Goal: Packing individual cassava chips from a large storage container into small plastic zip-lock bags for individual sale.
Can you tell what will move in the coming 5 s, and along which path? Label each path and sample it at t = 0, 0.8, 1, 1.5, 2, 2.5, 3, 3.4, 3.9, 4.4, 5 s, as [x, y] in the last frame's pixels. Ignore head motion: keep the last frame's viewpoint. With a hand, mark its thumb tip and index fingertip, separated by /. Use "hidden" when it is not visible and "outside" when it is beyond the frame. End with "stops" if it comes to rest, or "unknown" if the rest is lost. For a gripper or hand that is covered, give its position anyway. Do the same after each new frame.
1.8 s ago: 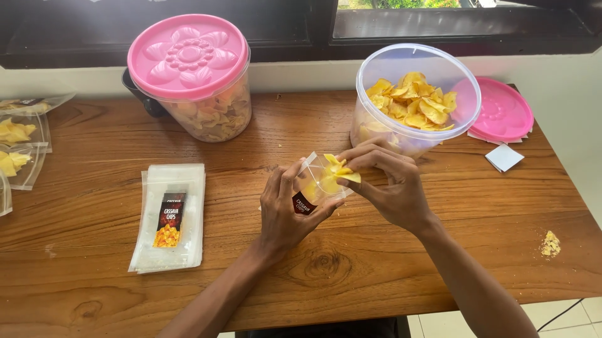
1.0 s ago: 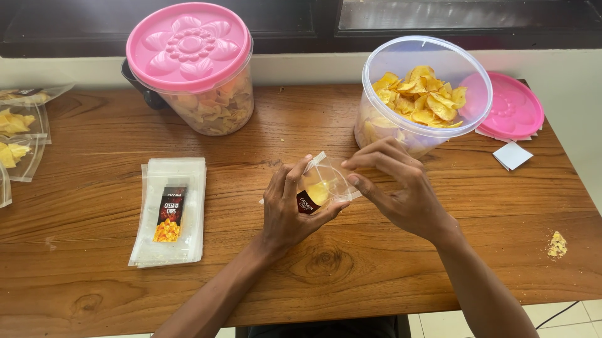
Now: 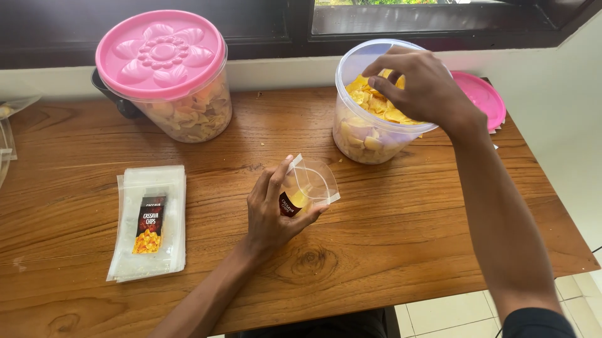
pinch of round yellow cassava chips: hidden hidden hidden hidden hidden hidden hidden hidden hidden [380, 77] [382, 94]
right hand: [370, 81]/[367, 85] [345, 94]/[347, 95] [353, 102]/[350, 99] [352, 104]/[349, 102] [372, 79]/[373, 76] [364, 104]/[362, 100] [353, 107]/[356, 109] [351, 107]/[355, 104] [358, 104]/[358, 101] [385, 77]/[384, 78] [386, 94]/[383, 100]

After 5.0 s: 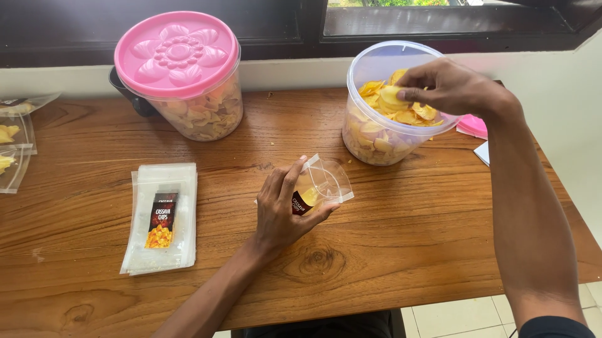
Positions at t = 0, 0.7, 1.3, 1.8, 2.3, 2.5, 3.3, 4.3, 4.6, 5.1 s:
clear zip-lock bag with cassava chips label: [316, 190] [318, 191] [314, 189] [311, 188] [320, 184] [323, 189] [331, 206] [337, 203] stops
pinch of round yellow cassava chips: [394, 95] [343, 175] [316, 186] [306, 187] [323, 177] [322, 185] [326, 203] [328, 198] [327, 195] [328, 193]
left hand: [337, 204]/[303, 159] [338, 207]/[307, 158] [338, 205]/[302, 158] [331, 202]/[301, 154] [326, 199]/[323, 168] [324, 201]/[322, 181] [346, 227]/[337, 190] [339, 211]/[331, 215] [338, 206]/[333, 213] [340, 220]/[330, 222]
right hand: [399, 95]/[395, 101] [350, 175]/[337, 167] [321, 176]/[331, 162] [325, 204]/[322, 194] [339, 176]/[332, 177] [342, 178]/[331, 177] [346, 208]/[334, 204] [348, 200]/[337, 198] [345, 196]/[339, 195] [346, 191]/[340, 193]

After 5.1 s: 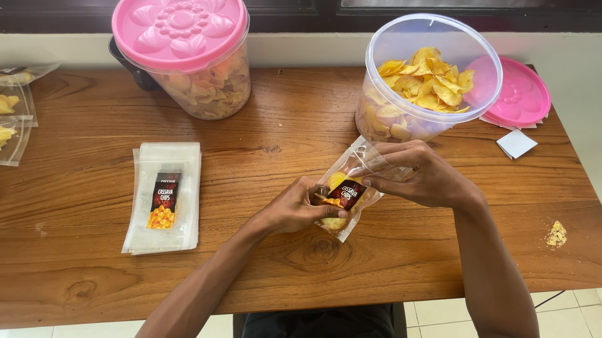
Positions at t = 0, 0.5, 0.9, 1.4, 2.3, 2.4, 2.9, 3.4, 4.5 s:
clear zip-lock bag with cassava chips label: [348, 190] [345, 187] [346, 195] [346, 195] [336, 233] [339, 221] [344, 200] [347, 199] [329, 199]
pinch of round yellow cassava chips: [340, 182] [339, 179] [337, 190] [337, 191] hidden hidden hidden [334, 207] [320, 204]
left hand: [350, 211]/[339, 212] [351, 205]/[339, 205] [351, 207]/[345, 210] [355, 203]/[349, 208] [361, 215]/[370, 202] [342, 212]/[340, 194] [345, 207]/[370, 178] [351, 217]/[358, 176] [299, 170]/[353, 178]
right hand: [360, 182]/[353, 183] [358, 181]/[352, 179] [361, 200]/[353, 194] [357, 192]/[353, 184] [348, 217]/[328, 218] [352, 212]/[342, 213] [354, 221]/[350, 217] [347, 229]/[344, 207] [401, 130]/[396, 109]

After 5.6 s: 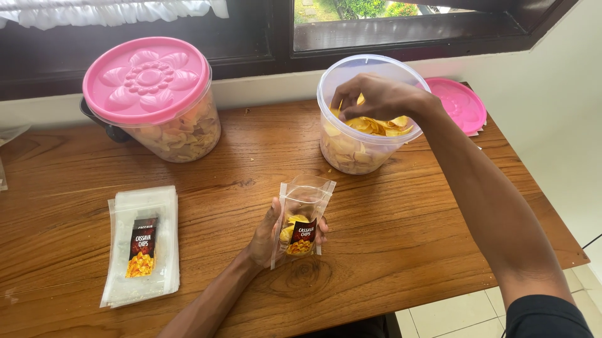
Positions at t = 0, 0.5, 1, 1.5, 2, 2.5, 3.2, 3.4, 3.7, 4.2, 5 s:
clear zip-lock bag with cassava chips label: [302, 222] [301, 223] [300, 222] [293, 215] [289, 219] [292, 220] [292, 223] [292, 221] [290, 222] [292, 219] [291, 226]
bunch of long yellow cassava chips: hidden hidden hidden [352, 103] [305, 174] [304, 187] [298, 207] [296, 197] [290, 203] [293, 198] [292, 215]
left hand: [272, 200]/[322, 198] [272, 201]/[322, 199] [271, 200]/[321, 196] [263, 198]/[314, 196] [265, 201]/[316, 197] [267, 206]/[318, 199] [269, 209]/[321, 202] [267, 209]/[320, 211] [264, 201]/[319, 204] [264, 198]/[321, 195] [267, 194]/[321, 199]
right hand: [344, 118]/[335, 114] [338, 136]/[337, 125] [344, 130]/[338, 121] [353, 115]/[358, 109] [314, 183]/[316, 169] [319, 180]/[330, 184] [312, 192]/[308, 185] [313, 179]/[304, 167] [302, 193]/[299, 181] [308, 182]/[302, 173] [315, 209]/[307, 207]

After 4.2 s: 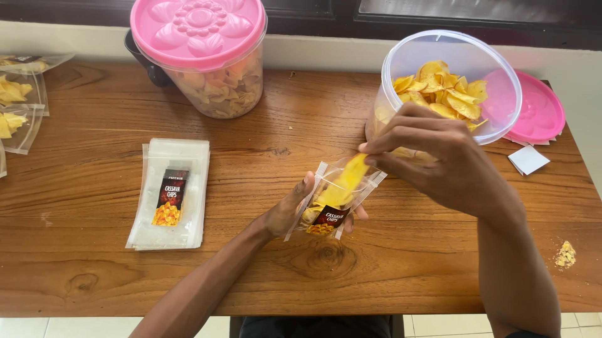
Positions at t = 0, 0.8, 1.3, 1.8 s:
clear zip-lock bag with cassava chips label: [332, 202] [328, 210] [334, 185] [340, 201]
bunch of long yellow cassava chips: [345, 182] [334, 198] [340, 176] [346, 193]
left hand: [308, 174]/[366, 182] [310, 170]/[365, 186] [331, 196]/[355, 158] [354, 207]/[354, 202]
right hand: [367, 167]/[361, 155] [362, 196]/[353, 193] [361, 163]/[354, 161] [362, 186]/[369, 186]

